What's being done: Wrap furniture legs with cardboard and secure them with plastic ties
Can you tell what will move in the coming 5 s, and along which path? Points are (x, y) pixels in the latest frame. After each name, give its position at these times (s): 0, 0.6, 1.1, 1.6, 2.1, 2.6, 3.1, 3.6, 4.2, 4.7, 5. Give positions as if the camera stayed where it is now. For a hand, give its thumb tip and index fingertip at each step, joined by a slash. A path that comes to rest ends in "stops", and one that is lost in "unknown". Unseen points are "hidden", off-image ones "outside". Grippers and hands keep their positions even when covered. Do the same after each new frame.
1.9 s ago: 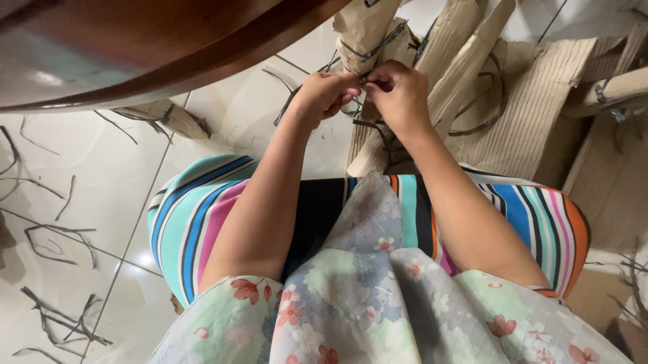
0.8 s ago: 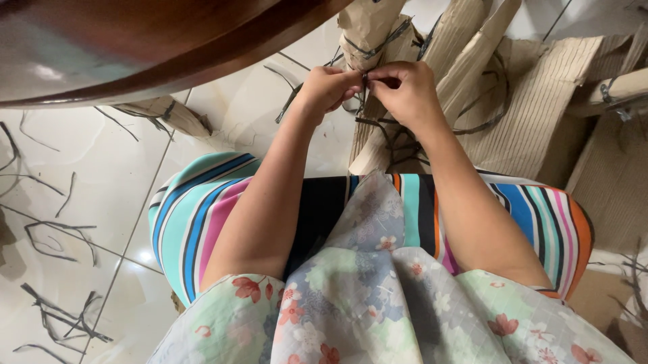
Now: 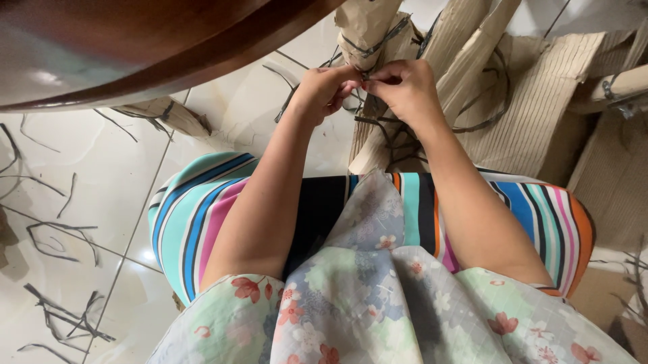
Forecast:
right hand: (361, 84)/(367, 78) (366, 81)/(371, 74) (355, 90)/(371, 85) (360, 86)/(371, 84) (365, 92)/(375, 83) (375, 88)/(372, 79) (362, 83)/(365, 79) (370, 81)/(365, 76) (361, 80)/(365, 78) (365, 75)/(366, 70) (368, 78)/(373, 74)

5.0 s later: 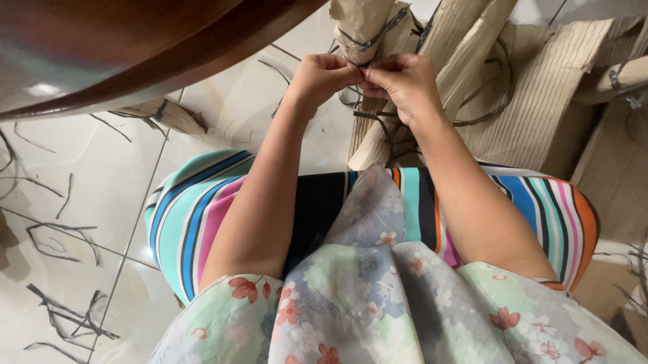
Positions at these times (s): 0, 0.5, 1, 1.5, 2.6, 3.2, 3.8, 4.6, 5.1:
round wooden table: (134, 44) (134, 44) (134, 44) (134, 44) (134, 44) (134, 44) outside outside outside
left hand: (357, 75)/(356, 79) (357, 72)/(347, 75) (358, 71)/(347, 78) (354, 80)/(352, 79) (343, 76)/(337, 83) (345, 98)/(328, 79) (231, 167)/(131, 149) (187, 155)/(81, 133) outside
right hand: (364, 72)/(369, 68) (366, 74)/(366, 66) (365, 72)/(373, 67) (367, 79)/(376, 64) (377, 63)/(384, 64) (388, 66)/(394, 36) (352, 34)/outside (294, 90)/(332, 42) (175, 182)/(200, 155)

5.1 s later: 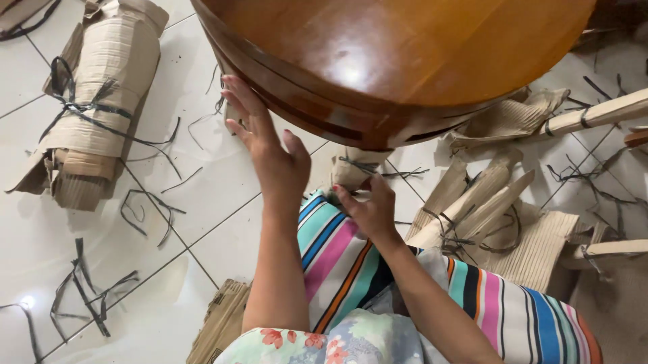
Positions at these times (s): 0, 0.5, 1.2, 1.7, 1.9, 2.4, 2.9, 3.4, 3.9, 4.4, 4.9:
round wooden table: (390, 56) (298, 46) (270, 55) (316, 69) (336, 73) (378, 78) (401, 64) (320, 72) stops
left hand: (289, 136)/(238, 83) (408, 231)/(421, 220) (392, 182)/(366, 156) (372, 211)/(370, 186) (368, 217)/(363, 193) (331, 204)/(324, 173) (320, 177)/(295, 130) (438, 256)/(435, 216) (448, 249)/(448, 242) (442, 252)/(440, 230) (454, 231)/(457, 205)
right hand: (334, 188)/(356, 180) (327, 175)/(323, 171) (398, 101)/(427, 84) (415, 128)/(442, 113) (418, 144)/(444, 132) (410, 186)/(440, 179) (391, 172)/(422, 174) (465, 244)/(465, 235) (477, 234)/(478, 229) (453, 228)/(451, 213) (473, 222)/(468, 205)

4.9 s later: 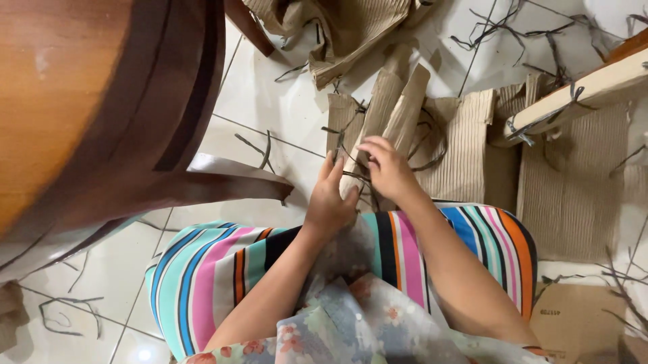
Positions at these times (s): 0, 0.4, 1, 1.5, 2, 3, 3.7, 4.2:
long rolled cardboard sleeve: (375, 116) (381, 117) (386, 100) (369, 102) (325, 129) stops
small corrugated cardboard piece: hidden hidden (335, 127) (327, 123) (333, 143) (332, 184) (232, 185) (217, 186)
left hand: (353, 190)/(343, 161) (358, 208)/(333, 168) (312, 150)/(314, 152) (302, 168)/(300, 161) (316, 166)/(262, 132) (299, 208)/(275, 208) (205, 205)/(192, 217) (206, 196)/(188, 203)
right hand: (372, 166)/(358, 152) (362, 177)/(346, 168) (358, 133)/(366, 102) (363, 140)/(369, 110) (343, 169)/(346, 159) (320, 182)/(338, 159) (250, 188)/(258, 167) (236, 178)/(260, 154)

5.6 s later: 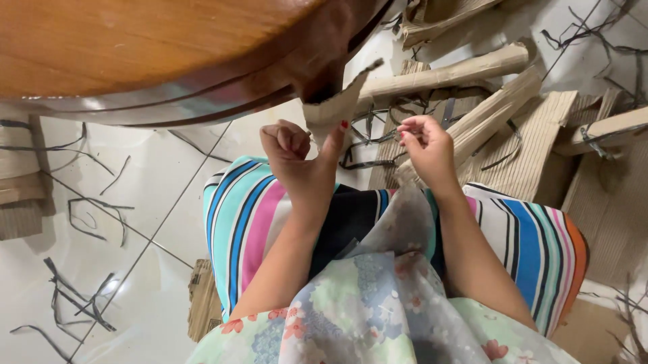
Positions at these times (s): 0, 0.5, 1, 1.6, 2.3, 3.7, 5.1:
small corrugated cardboard piece: (334, 106) (341, 99) (339, 103) (338, 107) (332, 108) (318, 114) (319, 110)
black plastic tie: hidden (402, 112) (399, 91) (395, 110) (348, 119) (315, 133) (329, 136)
left hand: (338, 122)/(290, 147) (336, 112)/(295, 131) (337, 114)/(297, 125) (334, 118)/(310, 123) (325, 115)/(292, 88) (283, 106)/(279, 108) (323, 126)/(307, 116)
right hand: (403, 136)/(402, 126) (398, 126)/(401, 112) (404, 109)/(405, 94) (389, 133)/(392, 87) (343, 131)/(332, 85) (330, 121)/(353, 74) (333, 140)/(332, 121)

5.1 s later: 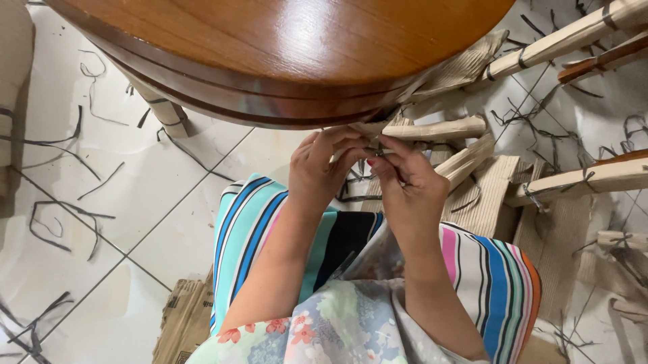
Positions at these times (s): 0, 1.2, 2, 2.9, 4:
small corrugated cardboard piece: (367, 131) (359, 131) (366, 131) (349, 134) hidden
black plastic tie: (373, 153) (350, 161) (353, 148) (346, 151) (347, 137)
left hand: (367, 145)/(359, 135) (362, 147)/(372, 147) (347, 137)/(348, 132) (348, 143)/(349, 147) (316, 133)/(319, 140)
right hand: (374, 157)/(378, 141) (355, 178)/(363, 169) (372, 149)/(355, 146) (358, 153)/(357, 146) (389, 124)/(388, 149)

